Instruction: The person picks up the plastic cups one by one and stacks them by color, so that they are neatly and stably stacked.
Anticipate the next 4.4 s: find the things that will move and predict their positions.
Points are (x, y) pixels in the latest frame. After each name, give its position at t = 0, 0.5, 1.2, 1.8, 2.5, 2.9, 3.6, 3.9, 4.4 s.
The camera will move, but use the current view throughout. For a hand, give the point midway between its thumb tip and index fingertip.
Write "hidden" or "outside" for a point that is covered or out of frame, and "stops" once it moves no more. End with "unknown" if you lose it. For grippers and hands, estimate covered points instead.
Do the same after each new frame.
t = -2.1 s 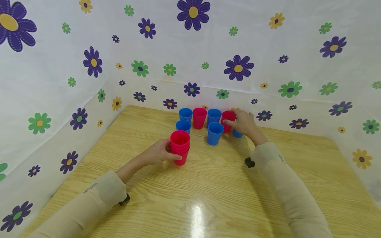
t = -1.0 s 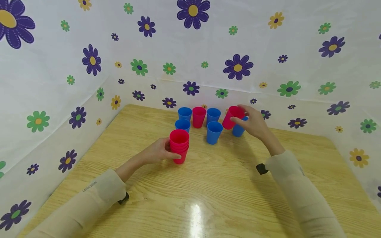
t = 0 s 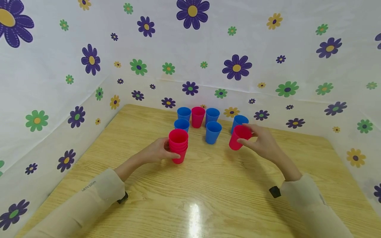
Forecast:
red plastic cup: (240, 137) (235, 148) (220, 150) (204, 134) (185, 122) (181, 125) (178, 136) stops
right hand: (239, 133) (235, 143) (219, 145) (203, 128) (185, 115) (180, 118) (183, 129) (187, 125) (196, 117)

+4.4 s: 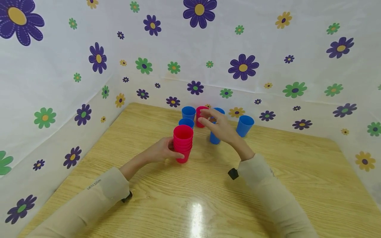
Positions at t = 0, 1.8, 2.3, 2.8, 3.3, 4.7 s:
red plastic cup: (202, 115) (201, 117) (202, 116) (204, 118) (205, 125) (218, 150)
right hand: (200, 116) (202, 111) (202, 110) (203, 112) (205, 119) (217, 143)

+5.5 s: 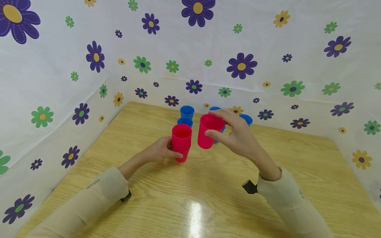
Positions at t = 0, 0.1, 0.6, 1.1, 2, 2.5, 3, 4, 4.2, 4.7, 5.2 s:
red plastic cup: (210, 131) (208, 128) (197, 114) (189, 114) (182, 130) (182, 130) (182, 130) (182, 129) stops
right hand: (208, 124) (206, 120) (195, 105) (187, 106) (182, 122) (192, 128) (210, 131) (251, 126) (252, 124) (248, 120) (243, 119)

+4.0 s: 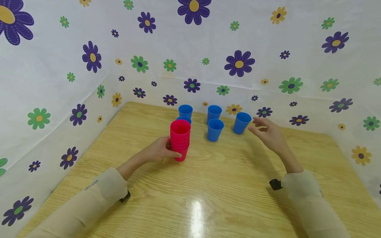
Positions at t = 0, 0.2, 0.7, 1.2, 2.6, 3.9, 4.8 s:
stack of red plastic cups: (180, 151) (180, 151) (180, 150) (178, 151) (165, 137) (158, 128) (158, 127)
red plastic cup: (180, 138) (180, 137) (180, 138) (178, 137) (163, 123) (156, 112) (155, 112)
red plastic cup: (180, 128) (180, 128) (180, 129) (178, 128) (162, 115) (155, 104) (155, 105)
blue plastic cup: (242, 123) (242, 123) (242, 123) (242, 124) (248, 133) (258, 140) (251, 144)
left hand: (183, 148) (183, 148) (183, 148) (181, 147) (167, 135) (158, 127) (167, 139)
right hand: (250, 123) (251, 122) (247, 118) (242, 117) (244, 129) (250, 137) (247, 140)

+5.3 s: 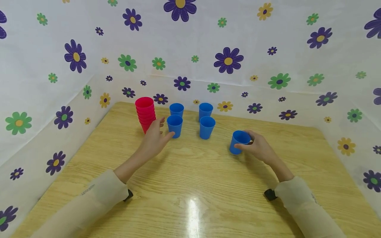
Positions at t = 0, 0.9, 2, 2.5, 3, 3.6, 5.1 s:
blue plastic cup: (175, 126) (176, 126) (178, 128) (194, 131) (212, 130) (230, 120) (241, 136)
left hand: (171, 125) (178, 119) (181, 122) (197, 125) (215, 123) (232, 113) (238, 121)

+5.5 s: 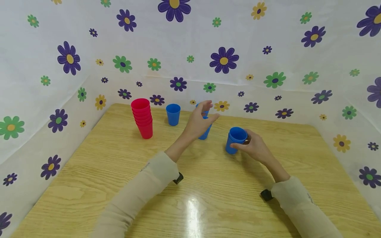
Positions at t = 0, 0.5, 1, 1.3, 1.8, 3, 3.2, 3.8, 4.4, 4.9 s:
blue plastic cup: (205, 133) (205, 133) (204, 128) (205, 127) (201, 129) (193, 137) (200, 141) (217, 138) (229, 126) (234, 120)
left hand: (216, 109) (202, 115) (204, 121) (205, 122) (202, 123) (196, 130) (203, 133) (219, 130) (229, 117) (234, 113)

